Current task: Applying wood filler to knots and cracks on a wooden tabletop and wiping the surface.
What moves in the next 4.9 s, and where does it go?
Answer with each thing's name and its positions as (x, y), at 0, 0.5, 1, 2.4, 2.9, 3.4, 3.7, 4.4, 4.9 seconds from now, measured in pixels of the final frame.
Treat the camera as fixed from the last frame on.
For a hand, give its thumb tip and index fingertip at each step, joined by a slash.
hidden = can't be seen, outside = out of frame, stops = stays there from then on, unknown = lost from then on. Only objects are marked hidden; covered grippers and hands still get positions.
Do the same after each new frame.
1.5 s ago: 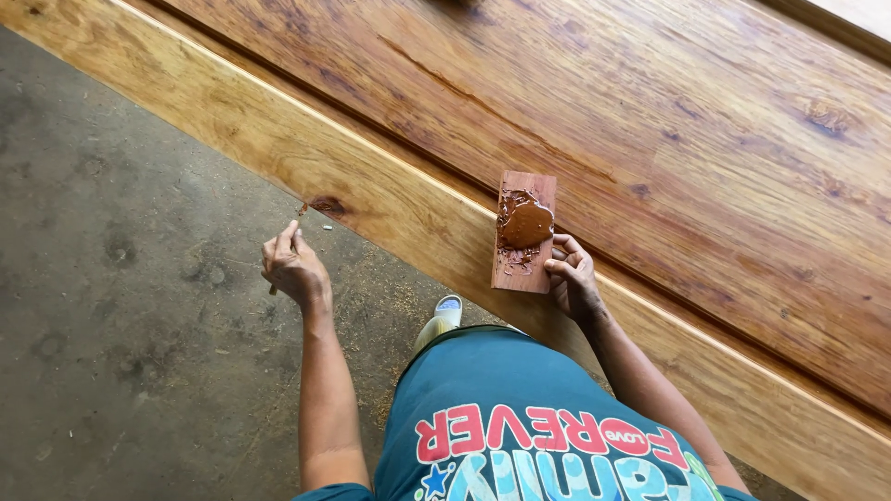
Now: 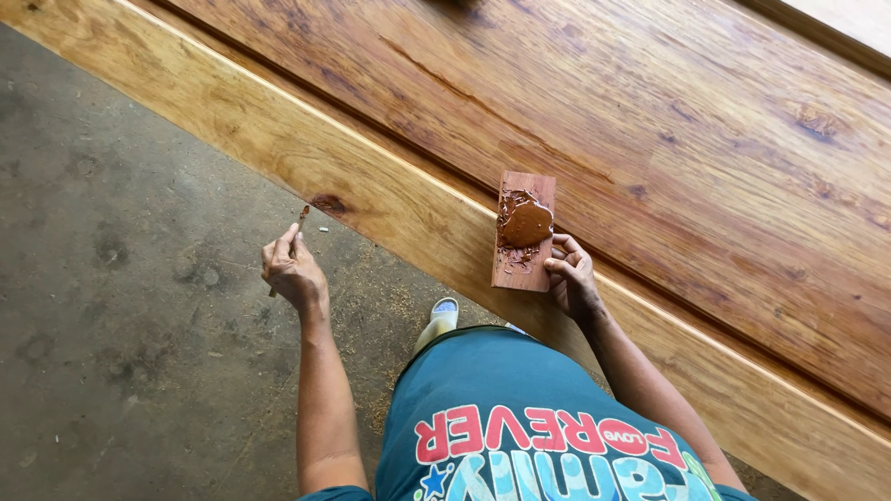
left hand: (300, 235)/(296, 226) (314, 231)/(313, 222) (315, 230)/(315, 221) (314, 237)/(314, 229) (316, 234)/(317, 224) (317, 229)/(318, 219) (314, 237)/(315, 228) stops

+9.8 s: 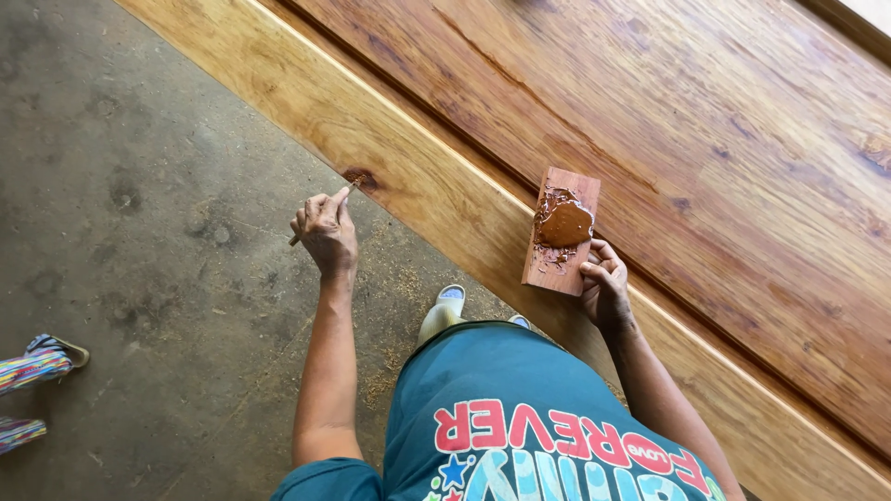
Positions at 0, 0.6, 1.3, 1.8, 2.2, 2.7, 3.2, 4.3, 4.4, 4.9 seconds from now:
left hand: (345, 199)/(348, 192) (340, 196)/(342, 188) (334, 196)/(337, 186) (341, 198)/(343, 189) (346, 198)/(350, 190) (342, 195)/(345, 187) (343, 197)/(345, 188) (332, 195)/(336, 187) (336, 196)/(340, 188) (327, 189)/(330, 180)

